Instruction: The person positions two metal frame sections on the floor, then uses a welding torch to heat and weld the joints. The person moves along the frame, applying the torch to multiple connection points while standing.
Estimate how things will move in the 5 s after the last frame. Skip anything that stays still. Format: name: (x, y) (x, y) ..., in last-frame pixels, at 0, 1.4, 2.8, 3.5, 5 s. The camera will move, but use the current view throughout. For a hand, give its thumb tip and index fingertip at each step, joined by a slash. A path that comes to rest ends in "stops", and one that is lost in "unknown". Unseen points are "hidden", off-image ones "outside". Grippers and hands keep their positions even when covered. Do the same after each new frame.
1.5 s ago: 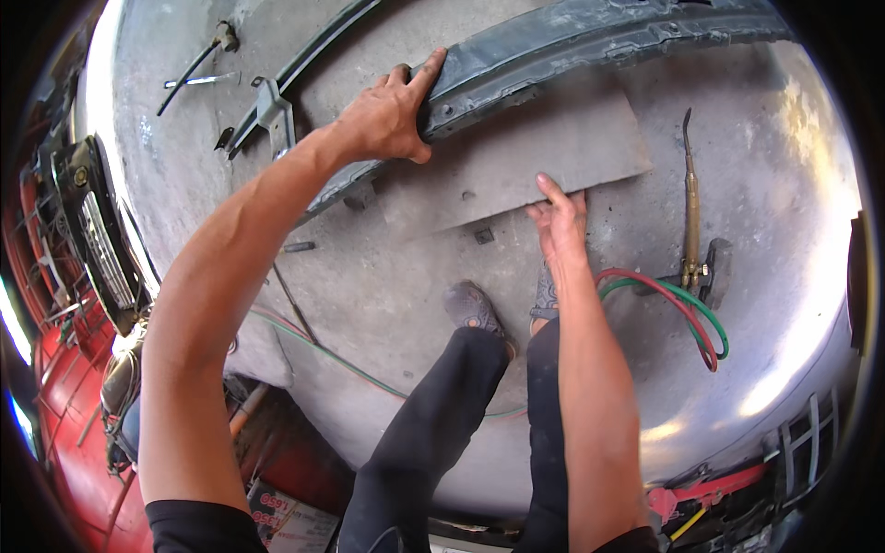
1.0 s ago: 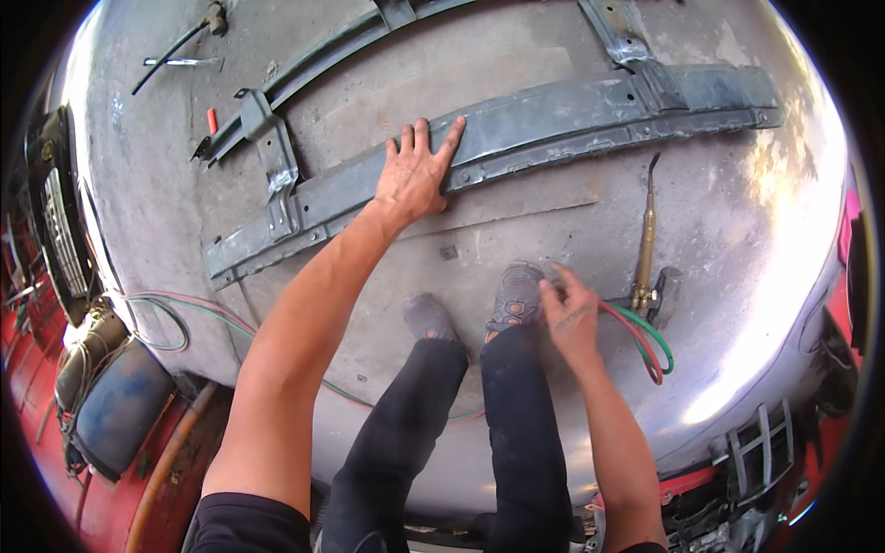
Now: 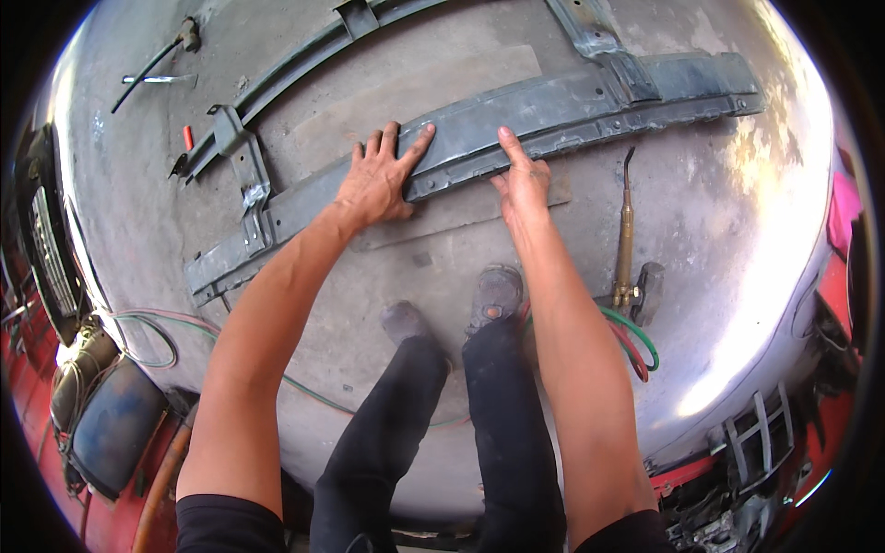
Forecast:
grey metal bumper frame: (473, 138) (417, 181) stops
brass welding torch: (625, 238) (710, 338) (392, 235) hidden hidden
red and green twin gas hose: (633, 339) (598, 460) (264, 391) outside hidden
small red lighter: (188, 137) (188, 137) hidden (189, 389) hidden
left hand: (405, 206)/(433, 129) (517, 424)/(514, 386) (191, 131)/(184, 130) (185, 394)/(189, 390) unknown
right hand: (502, 130)/(508, 156) (681, 359)/(695, 338) (383, 419)/(429, 376) unknown

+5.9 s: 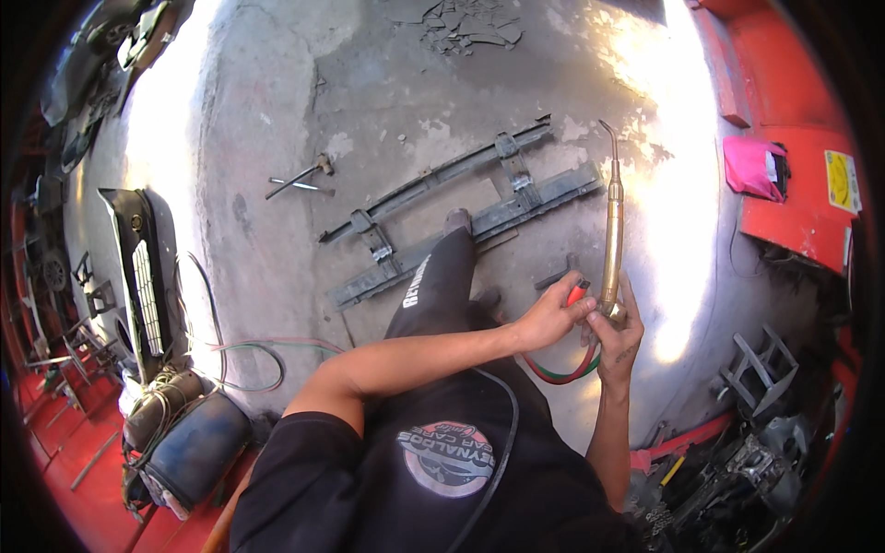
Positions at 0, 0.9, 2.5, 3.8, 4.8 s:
brass welding torch: (613, 242) (718, 205) (649, 193) (612, 213) (636, 234)
red and green twin gas hose: (556, 377) (623, 368) (613, 367) (587, 405) (577, 376)
small red lighter: (577, 293) (674, 270) (546, 132) (499, 122) (399, 189)
left hand: (595, 300)/(594, 296) (684, 282)/(681, 280) (562, 136)/(558, 137) (503, 99)/(518, 127) (403, 197)/(405, 198)
right hand: (595, 312)/(617, 273) (685, 294)/(720, 256) (652, 295)/(660, 243) (613, 327)/(628, 266) (622, 302)/(639, 272)

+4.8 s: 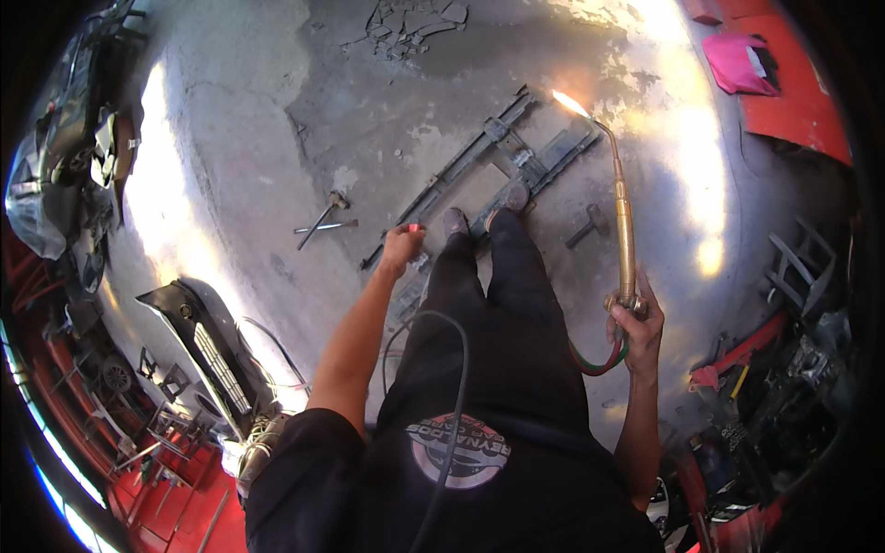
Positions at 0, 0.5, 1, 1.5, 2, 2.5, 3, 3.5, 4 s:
brass welding torch: (624, 235) (625, 234) (626, 203) (633, 203) (597, 193) (593, 185) (607, 178) (594, 171) (589, 176)
red and green twin gas hose: (592, 369) (583, 378) (607, 331) (611, 314) (584, 258) (571, 242) (579, 233) (585, 227) (600, 237)
small red lighter: (415, 228) (403, 238) (419, 225) (445, 200) (489, 207) (475, 209) (449, 168) (439, 170) (492, 199)
left hand: (421, 234)/(423, 233) (411, 242)/(411, 242) (426, 229)/(427, 230) (456, 205)/(453, 203) (495, 216)/(493, 214) (480, 214)/(478, 213) (455, 173)/(454, 173) (445, 176)/(442, 177) (498, 206)/(496, 206)
right hand: (618, 305)/(634, 265) (613, 316)/(634, 272) (625, 271)/(638, 233) (631, 264)/(642, 230) (598, 242)/(607, 217) (597, 218)/(600, 208) (609, 216)/(614, 209) (600, 205)/(604, 196) (597, 207)/(600, 191)

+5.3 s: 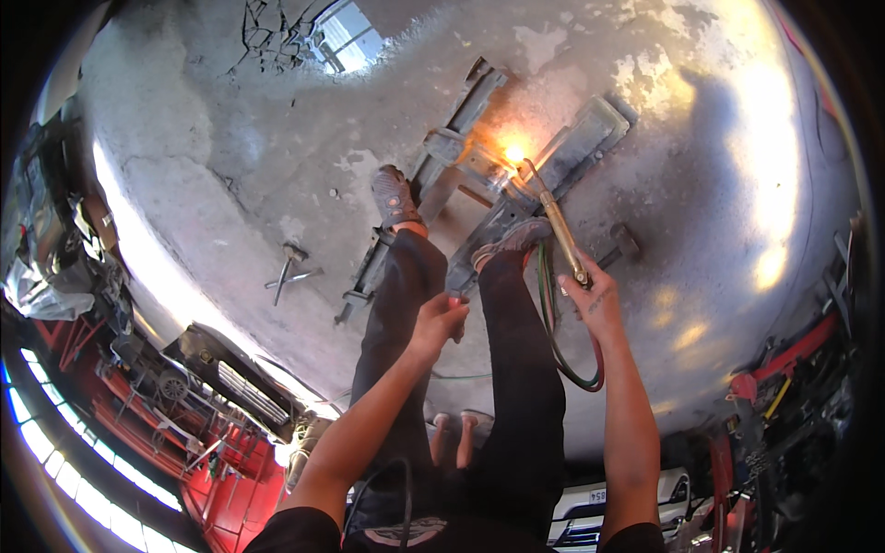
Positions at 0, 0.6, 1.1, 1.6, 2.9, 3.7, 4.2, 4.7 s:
brass welding torch: (557, 224) (542, 224) (540, 224) (536, 221) (523, 220) (508, 225) (499, 222) (499, 229)
red and green twin gas hose: (567, 371) (564, 369) (561, 367) (560, 361) (545, 359) (514, 359) (552, 298) (549, 310)
small red lighter: (458, 301) (482, 293) (487, 295) (478, 292) (463, 268) (417, 264) hidden hidden
left hand: (465, 308)/(467, 303) (492, 298)/(490, 299) (496, 301)/(495, 303) (485, 300)/(482, 301) (470, 275)/(470, 274) (415, 277)/(412, 273) (339, 272)/(340, 265) (343, 281)/(344, 278)
right hand: (567, 282)/(575, 254) (559, 269)/(562, 245) (552, 259)/(558, 239) (550, 263)/(555, 244) (532, 263)/(539, 240) (506, 282)/(518, 246) (491, 273)/(503, 242) (495, 262)/(499, 244)

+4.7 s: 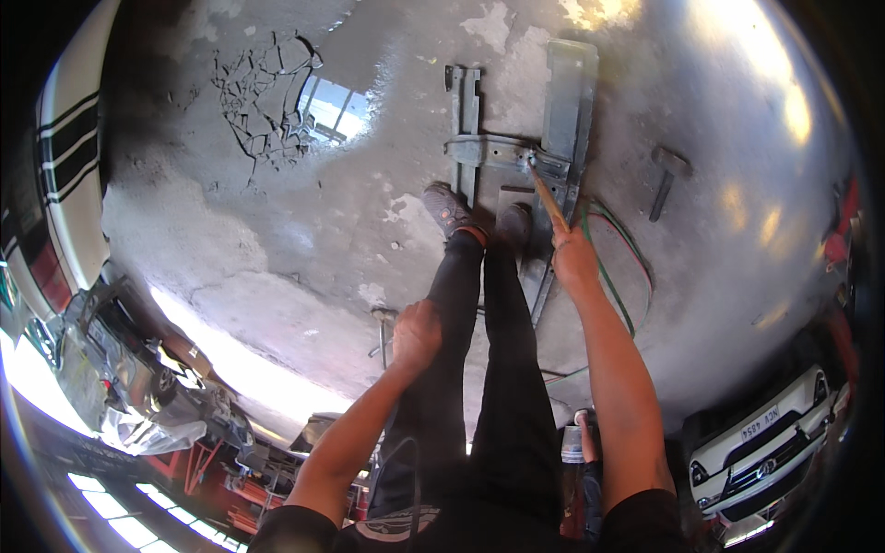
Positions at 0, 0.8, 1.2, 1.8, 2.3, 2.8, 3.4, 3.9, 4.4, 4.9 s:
brass welding torch: (549, 205) (542, 200) (547, 192) (556, 178) (554, 174) (558, 178) (542, 188) (550, 189) (548, 193) (544, 187)
red and green twin gas hose: (629, 256) (642, 253) (638, 281) (681, 260) (683, 252) (680, 249) (635, 317) (692, 376) (621, 294) hidden
small red lighter: hidden hidden hidden hidden (514, 236) (566, 221) (535, 197) (555, 210) stops
left hand: (432, 314)/(431, 310) (441, 326)/(445, 318) (435, 293)/(437, 287) (438, 289)/(441, 282) (523, 243)/(517, 244) (566, 193)/(573, 210) (544, 186)/(555, 201) (572, 200)/(577, 215) (566, 204)/(573, 219) (562, 194)/(568, 208)
right hand: (561, 236)/(556, 218) (553, 240)/(549, 213) (558, 231)/(553, 207) (570, 219)/(568, 188) (577, 217)/(571, 187) (584, 233)/(578, 196) (641, 243)/(653, 210) (718, 373)/(732, 362) (584, 236)/(584, 205) (575, 245)/(567, 207)

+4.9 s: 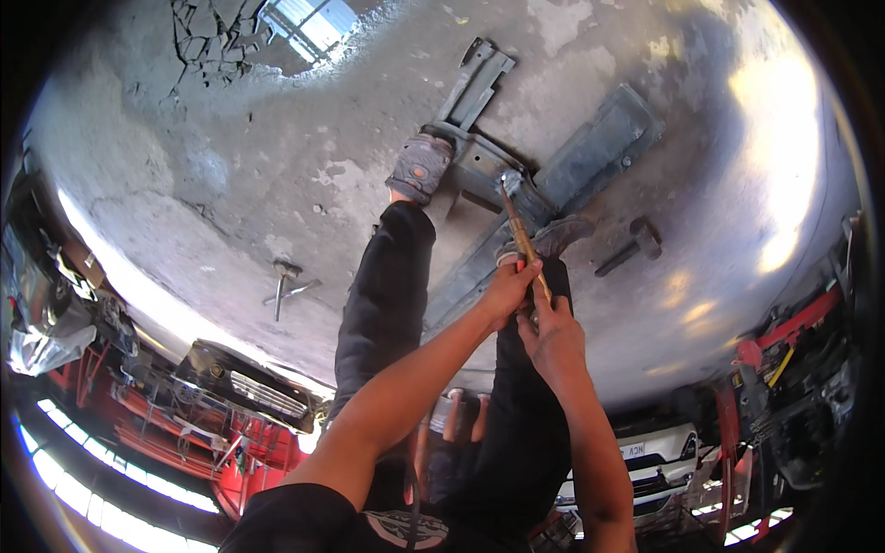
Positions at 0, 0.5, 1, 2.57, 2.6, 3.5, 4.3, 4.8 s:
right hand: (529, 325)/(539, 281) (527, 314)/(541, 273) (528, 315)/(540, 271) (531, 306)/(540, 262) (531, 307)/(541, 262) (534, 306)/(543, 261) (546, 302)/(546, 263) (541, 304)/(546, 262)

